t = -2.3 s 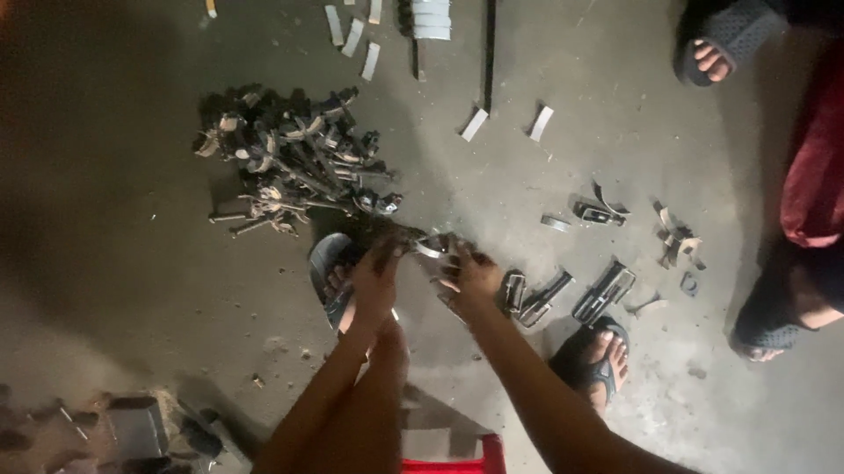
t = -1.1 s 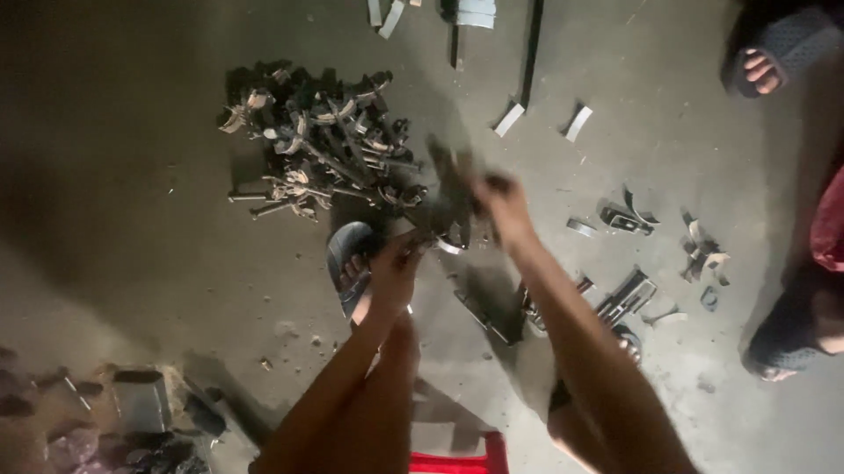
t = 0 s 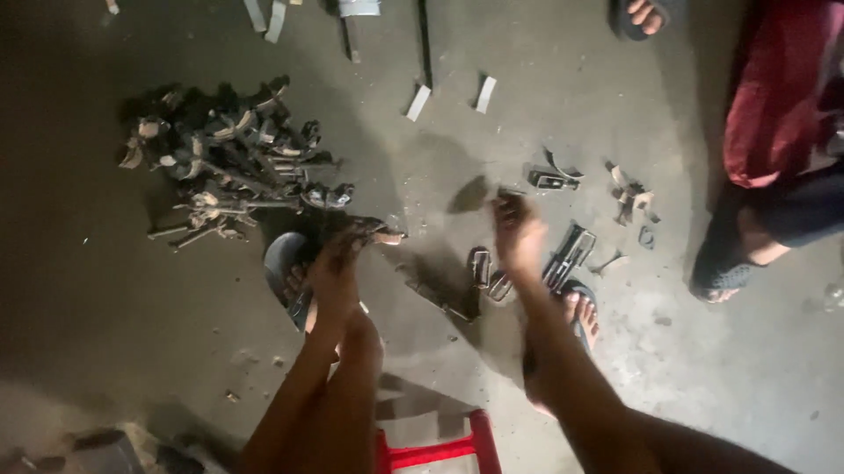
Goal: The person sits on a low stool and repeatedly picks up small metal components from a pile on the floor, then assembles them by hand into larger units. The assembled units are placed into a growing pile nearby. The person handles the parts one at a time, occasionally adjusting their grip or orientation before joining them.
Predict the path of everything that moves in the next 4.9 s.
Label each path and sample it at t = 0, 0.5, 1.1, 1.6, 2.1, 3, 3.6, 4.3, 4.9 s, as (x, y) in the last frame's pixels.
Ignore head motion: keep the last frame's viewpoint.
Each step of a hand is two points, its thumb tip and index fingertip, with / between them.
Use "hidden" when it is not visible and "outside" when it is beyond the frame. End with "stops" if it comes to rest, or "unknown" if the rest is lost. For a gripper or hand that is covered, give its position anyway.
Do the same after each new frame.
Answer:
curved silver metal strip: (509, 195) (478, 219) (394, 217) (540, 149) stops
dark curved metal bracket: (561, 166) (561, 166) (561, 166) (570, 162) (431, 223) (395, 214) (405, 222) (398, 225) hidden
left hand: (358, 244)/(353, 232) (356, 240)/(353, 230) (357, 246)/(354, 235) (357, 244)/(356, 233) (357, 243)/(352, 234) (357, 228)/(358, 232) (361, 219)/(348, 205) (364, 224)/(361, 214) (384, 231)/(369, 216)
right hand: (478, 212)/(486, 204) (471, 229)/(470, 226) (403, 248)/(404, 238) (561, 160)/(572, 158) (451, 214)/(433, 214) (389, 248)/(401, 215) (399, 240)/(404, 235) (379, 249)/(382, 231) (390, 235)/(397, 232)

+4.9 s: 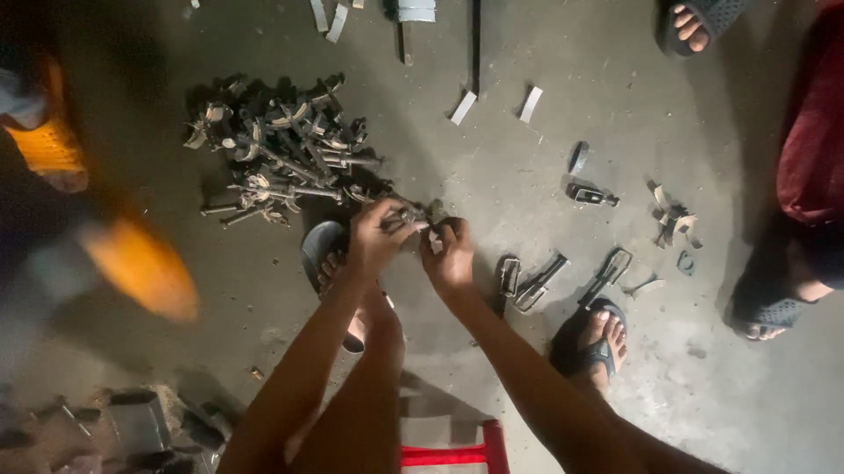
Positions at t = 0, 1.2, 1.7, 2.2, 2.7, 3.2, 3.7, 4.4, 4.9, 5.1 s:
metal clamp assembly with long bolt: (414, 220) (428, 226) (454, 244) (457, 252) (464, 259) (463, 260) (459, 261) (438, 256) stops
left hand: (422, 227)/(409, 211) (431, 230)/(418, 216) (460, 253)/(449, 223) (458, 272)/(454, 226) (466, 283)/(470, 234) (461, 284)/(467, 240) (461, 279)/(465, 234) (443, 274)/(438, 231) (441, 273)/(438, 224) (437, 273)/(436, 221)
right hand: (426, 233)/(433, 231) (448, 252)/(454, 245) (471, 248)/(476, 238) (470, 258)/(471, 253) (476, 263)/(478, 259) (474, 267)/(478, 261) (470, 266)/(474, 259) (479, 297)/(485, 277) (476, 287)/(478, 286) (468, 297)/(478, 285)

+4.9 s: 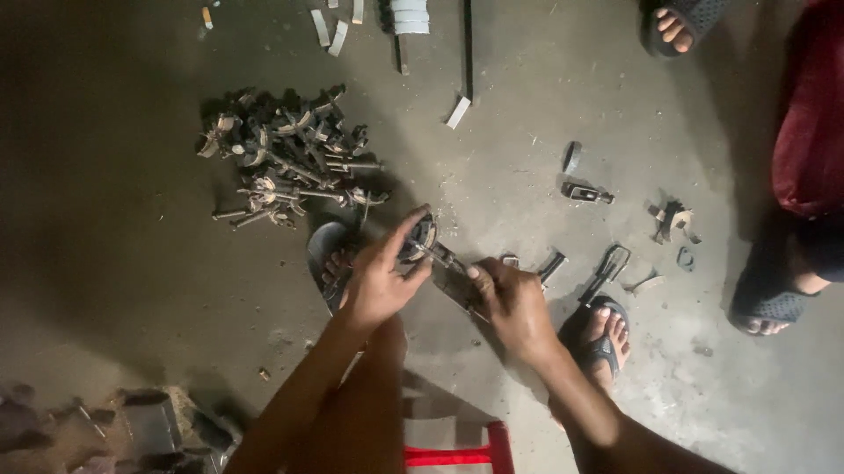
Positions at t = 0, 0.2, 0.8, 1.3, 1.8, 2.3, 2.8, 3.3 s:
metal clamp assembly with long bolt: (425, 242) (424, 240) (429, 240) (438, 262) stops
left hand: (431, 259)/(426, 210) (427, 259)/(424, 208) (429, 264)/(427, 221) (442, 284)/(443, 238) (433, 299)/(438, 247) (424, 282)/(421, 254) (426, 278)/(421, 281) (427, 279)/(424, 280)
right hand: (463, 270)/(467, 271) (456, 279)/(467, 269) (469, 264)/(466, 277) (449, 251)/(448, 261) (445, 250)/(446, 264) (453, 249)/(454, 260) stops

